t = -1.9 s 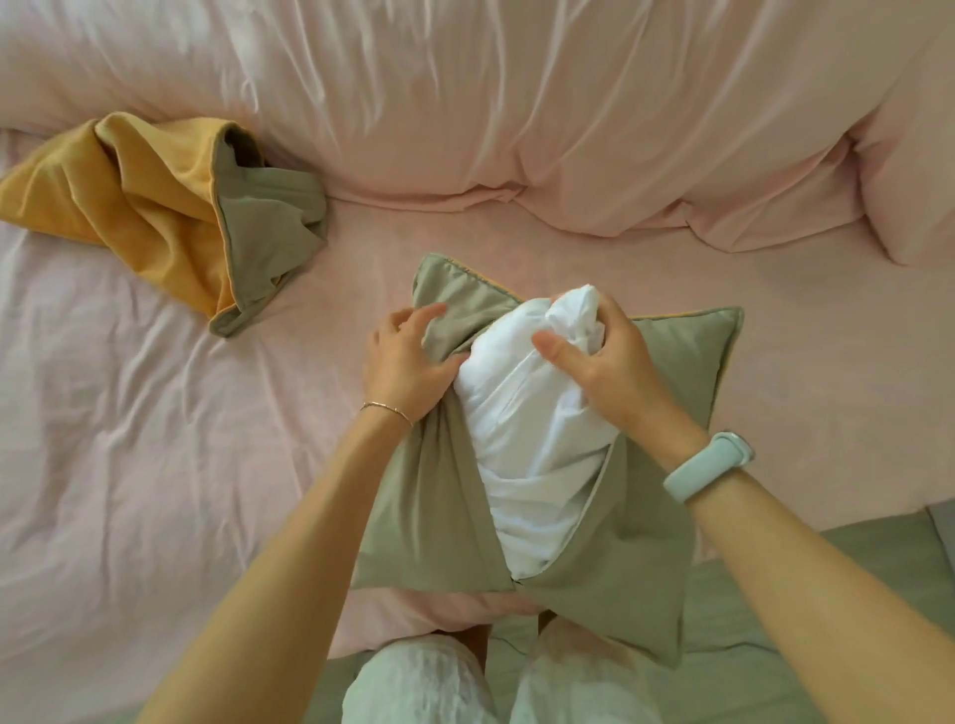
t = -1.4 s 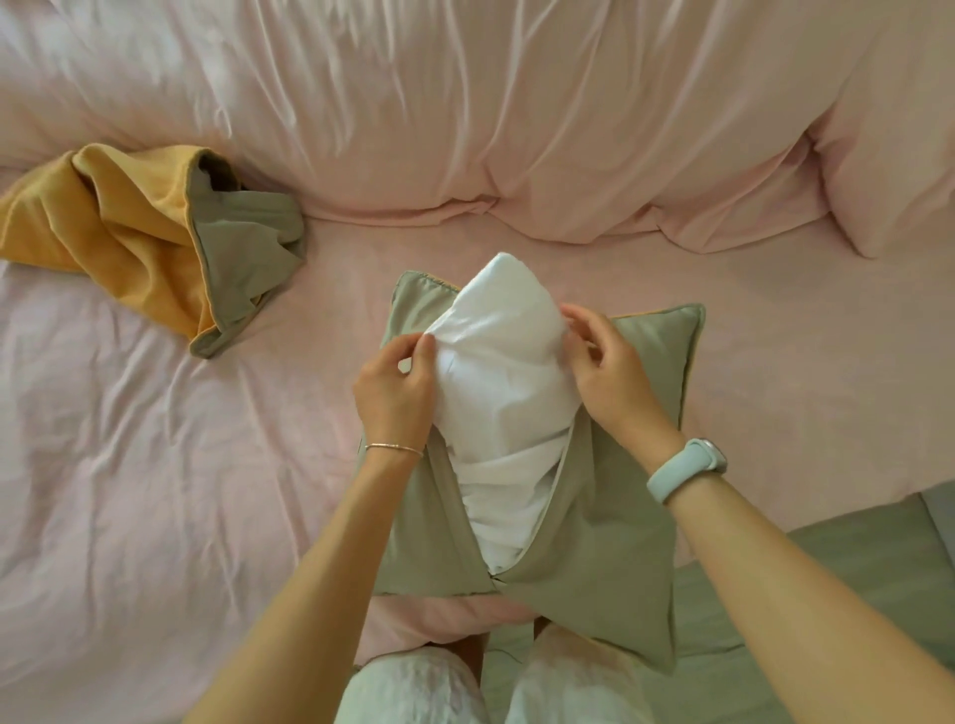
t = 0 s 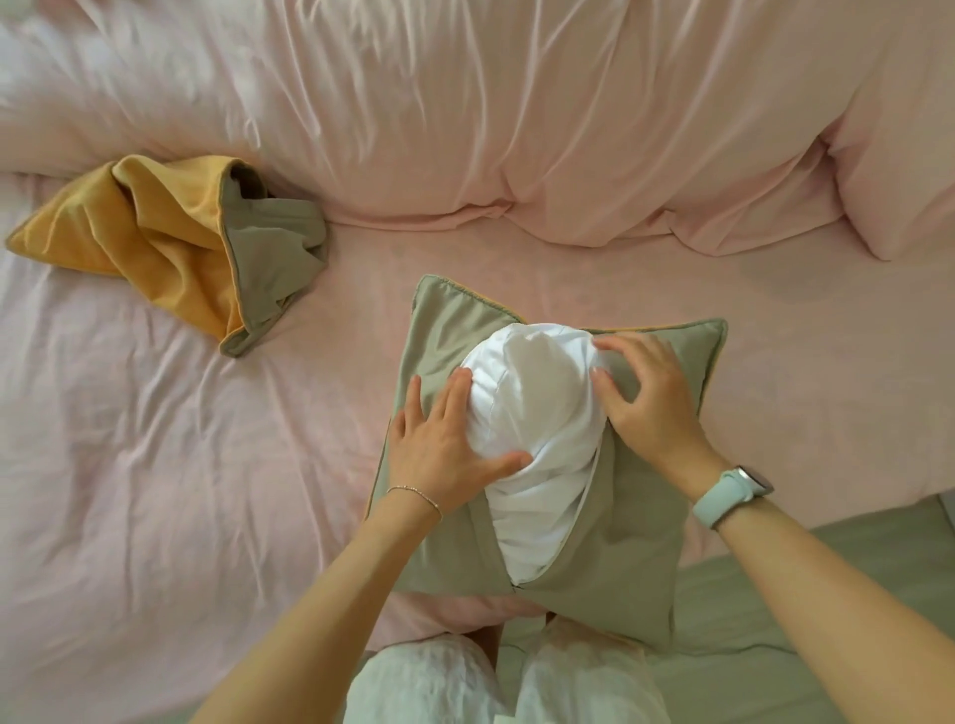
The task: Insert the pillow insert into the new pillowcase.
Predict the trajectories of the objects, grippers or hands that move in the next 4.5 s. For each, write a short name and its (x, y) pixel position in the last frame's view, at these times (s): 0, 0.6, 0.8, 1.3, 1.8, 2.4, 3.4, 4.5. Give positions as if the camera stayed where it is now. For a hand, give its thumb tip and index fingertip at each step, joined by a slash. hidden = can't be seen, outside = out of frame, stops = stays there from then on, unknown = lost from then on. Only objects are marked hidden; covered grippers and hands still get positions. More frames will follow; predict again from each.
white pillow insert: (534, 440) (525, 454) (520, 462) (524, 458) (523, 450) (499, 452) (530, 442) (547, 456)
left hand: (527, 446)/(463, 358) (517, 444)/(457, 350) (526, 385)/(495, 334) (521, 410)/(489, 372) (504, 367)/(503, 346) (494, 339)/(469, 342) (464, 373)/(474, 367) (506, 375)/(495, 373)
right hand: (593, 361)/(591, 343) (506, 409)/(528, 364) (499, 422)/(529, 368) (547, 423)/(543, 386) (446, 410)/(520, 300) (427, 371)/(498, 301) (524, 338)/(532, 347) (545, 364)/(544, 360)

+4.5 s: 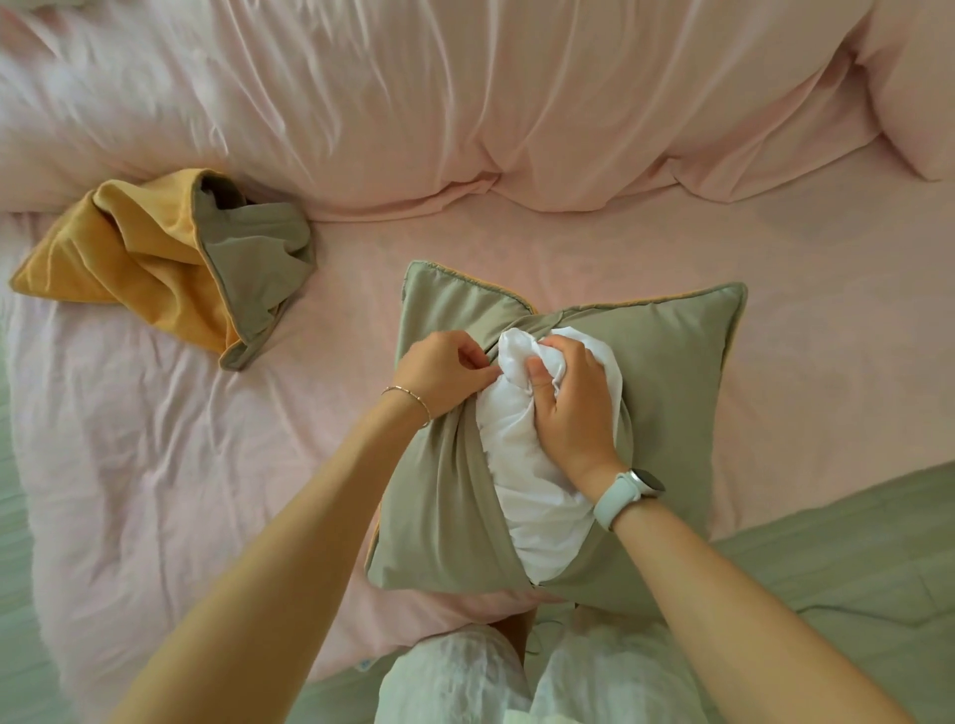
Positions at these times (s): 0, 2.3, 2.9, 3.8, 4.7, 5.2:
green pillowcase with yellow trim: (552, 455) (447, 343) (463, 332) (472, 369) (607, 345) (633, 354)
white pillow insert: (545, 448) (402, 433) (405, 407) (427, 376) (574, 273) (622, 302)
left hand: (497, 365)/(485, 364) (284, 285)/(276, 300) (294, 276)/(284, 294) (344, 354)/(336, 347) (539, 304)/(490, 276) (563, 277)/(536, 267)
right hand: (531, 351)/(535, 344) (319, 326)/(323, 319) (303, 366)/(289, 340) (459, 345)/(464, 343) (626, 241)/(611, 209) (581, 236)/(564, 235)

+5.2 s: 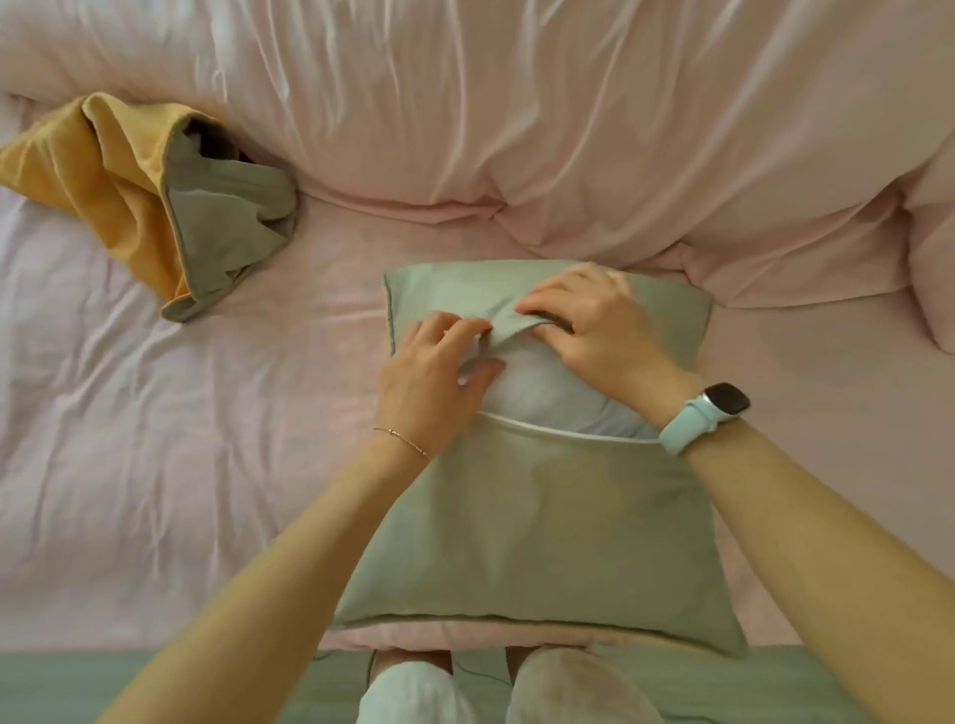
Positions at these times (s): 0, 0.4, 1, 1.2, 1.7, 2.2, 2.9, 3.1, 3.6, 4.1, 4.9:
green pillowcase with yellow trim: (545, 455) (545, 449) (557, 463) (567, 463) (543, 464) (540, 478) (530, 476) (525, 481) (515, 487) (521, 489) (508, 484)
white pillow insert: (552, 396) (561, 393) (554, 383) (591, 386) (545, 411) (502, 444) (467, 390) (462, 397) (470, 409) (464, 412) (497, 436)
left hand: (498, 351)/(480, 327) (455, 300)/(457, 315) (465, 290)/(467, 304) (482, 288)/(479, 304) (447, 298)/(451, 310) (448, 355)/(451, 352) (381, 397)/(382, 418) (394, 417)/(377, 387) (462, 421)/(373, 353) (475, 429)/(404, 359) (446, 427)/(410, 387)
right hand: (527, 315)/(517, 305) (454, 392)/(464, 357) (494, 442)/(510, 448) (497, 342)/(498, 348) (483, 354)/(492, 314) (502, 390)/(520, 406) (470, 337)/(475, 312) (474, 347)/(511, 351) (476, 345)/(462, 337) (443, 414)/(451, 331) (436, 404)/(426, 375)

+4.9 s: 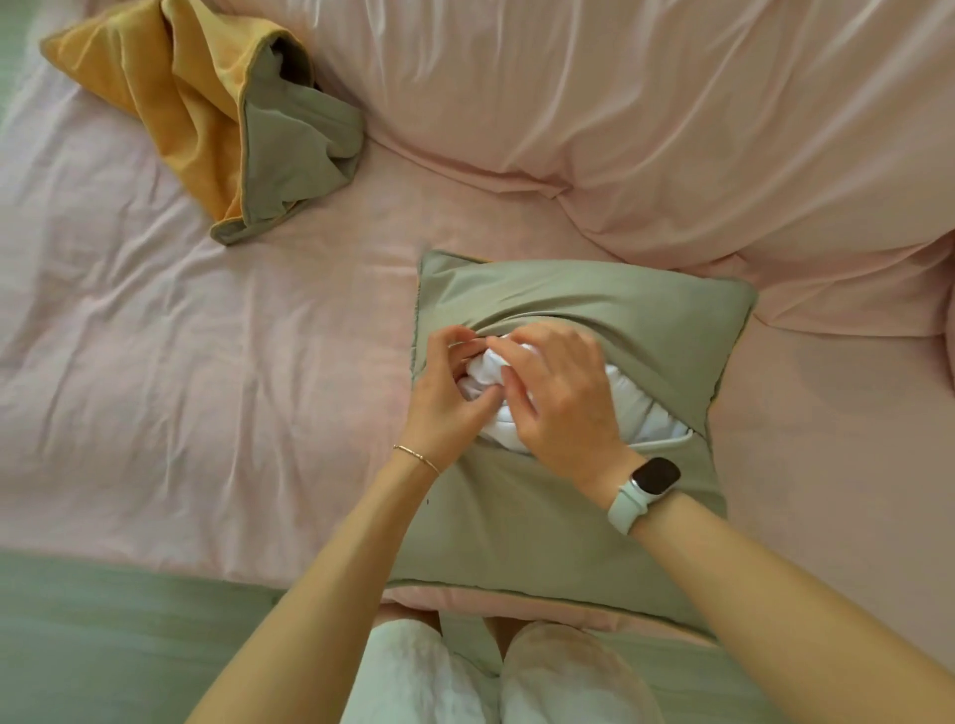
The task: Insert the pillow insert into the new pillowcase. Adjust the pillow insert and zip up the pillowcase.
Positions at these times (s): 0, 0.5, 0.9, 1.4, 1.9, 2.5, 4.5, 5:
green pillowcase with yellow trim: (564, 448) (565, 445) (569, 445) (582, 445) (584, 442) (568, 417) (533, 367) (534, 401)
white pillow insert: (560, 400) (555, 393) (561, 403) (552, 405) (574, 393) (563, 366) (555, 294) (527, 351)
left hand: (505, 385)/(479, 339) (495, 323)/(502, 320) (492, 340)/(495, 324) (503, 324)/(499, 323) (522, 287)/(508, 305) (481, 245)/(468, 256) (475, 187)/(449, 208) (486, 313)/(486, 311)
right hand: (507, 358)/(499, 329) (520, 347)/(534, 358) (501, 379)/(516, 346) (554, 305)/(567, 363) (500, 371)/(519, 323) (491, 360)/(486, 335) (434, 243)/(443, 223) (576, 319)/(572, 301)

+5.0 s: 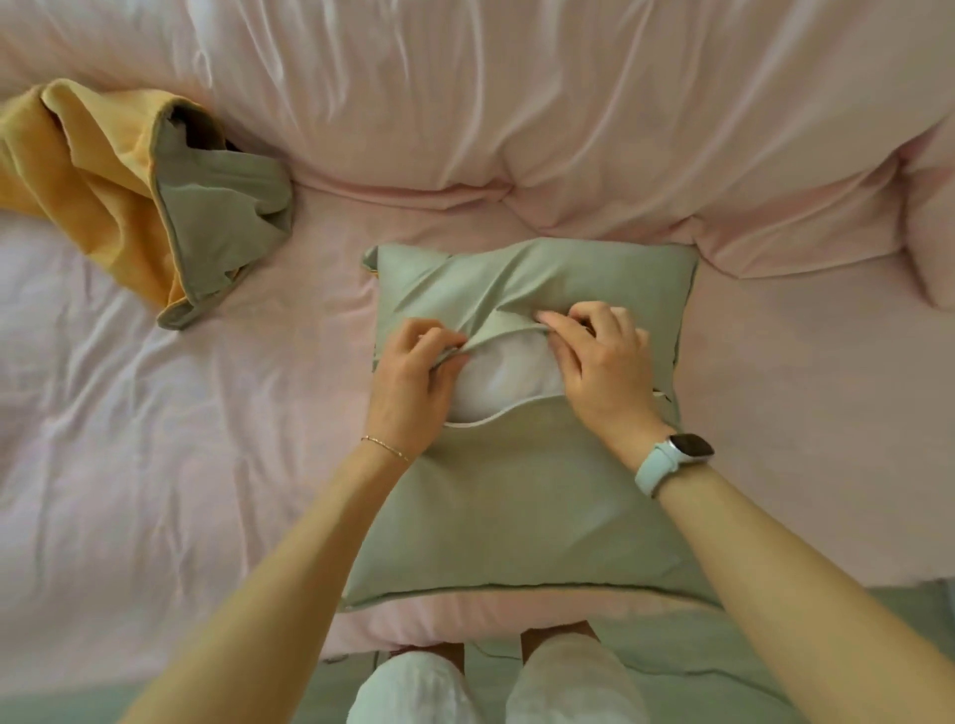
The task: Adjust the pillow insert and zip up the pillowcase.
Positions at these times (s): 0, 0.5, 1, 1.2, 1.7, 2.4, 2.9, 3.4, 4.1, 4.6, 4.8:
green pillowcase with yellow trim: (530, 425) (551, 452) (547, 448) (543, 444) (536, 372) (532, 438) (539, 486) (529, 448) (532, 366) (528, 463) (533, 500)
white pillow insert: (510, 376) (507, 514) (507, 528) (533, 508) (525, 327) (535, 431) (510, 560) (506, 490) (524, 279) (531, 462) (519, 556)
left hand: (460, 349)/(459, 345) (565, 357)/(541, 305) (503, 366)/(490, 323) (536, 397)/(527, 355) (494, 248)/(489, 260) (512, 280)/(499, 250) (513, 370)/(526, 338) (522, 395)/(519, 392) (495, 233)/(490, 256) (514, 370)/(516, 326) (509, 410)/(521, 370)
right hand: (551, 333)/(543, 314) (587, 462)/(576, 469) (542, 372)/(529, 316) (563, 431)/(544, 387) (524, 264)/(516, 241) (550, 305)/(539, 268) (594, 392)/(610, 331) (563, 399)/(561, 389) (548, 225)/(546, 239) (559, 378)/(561, 325) (593, 405)/(575, 370)

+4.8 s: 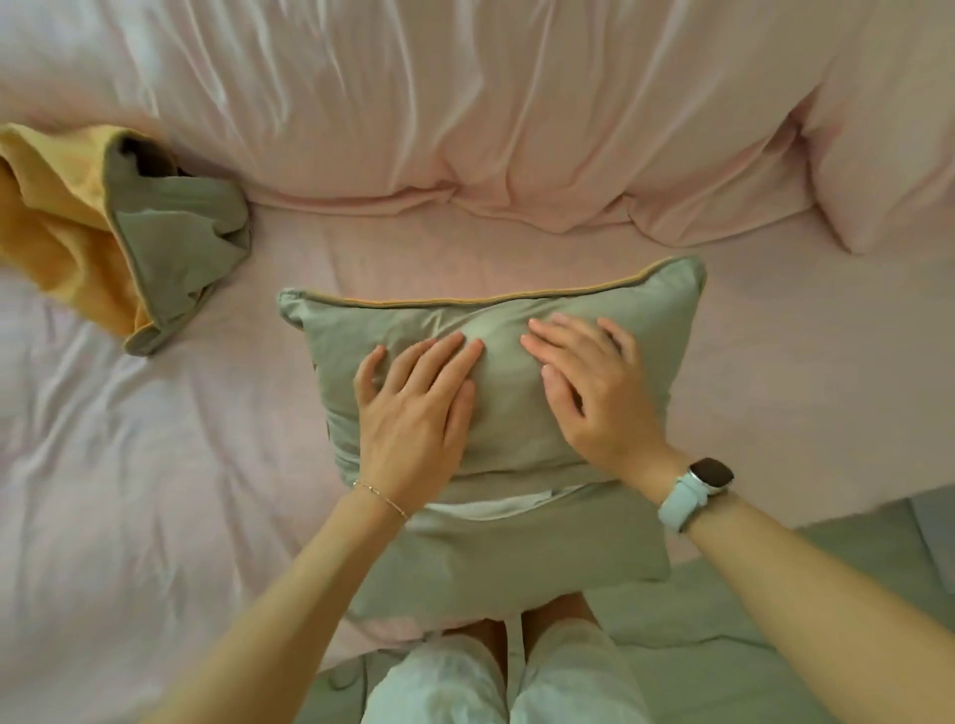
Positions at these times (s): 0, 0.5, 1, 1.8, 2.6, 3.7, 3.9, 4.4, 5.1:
green pillowcase with yellow trim: (500, 455) (512, 474) (506, 458) (499, 421) (498, 435) (498, 480) (501, 476) (498, 472) (507, 514)
white pillow insert: (492, 508) (505, 549) (505, 470) (505, 406) (506, 388) (516, 432) (519, 443) (515, 430) (523, 501)
left hand: (467, 374)/(476, 339) (482, 436)/(482, 289) (458, 351)/(453, 357) (473, 418)/(475, 418) (470, 423)/(479, 389) (457, 451)/(465, 452) (462, 435)/(456, 445) (471, 444)/(460, 438) (484, 488)/(484, 482)
right hand: (542, 360)/(524, 333) (543, 414)/(548, 293) (521, 356)/(537, 348) (543, 428)/(537, 426) (514, 431)/(526, 412) (528, 488)/(520, 479) (513, 477)/(516, 466) (507, 503)/(498, 451) (573, 494)/(559, 487)

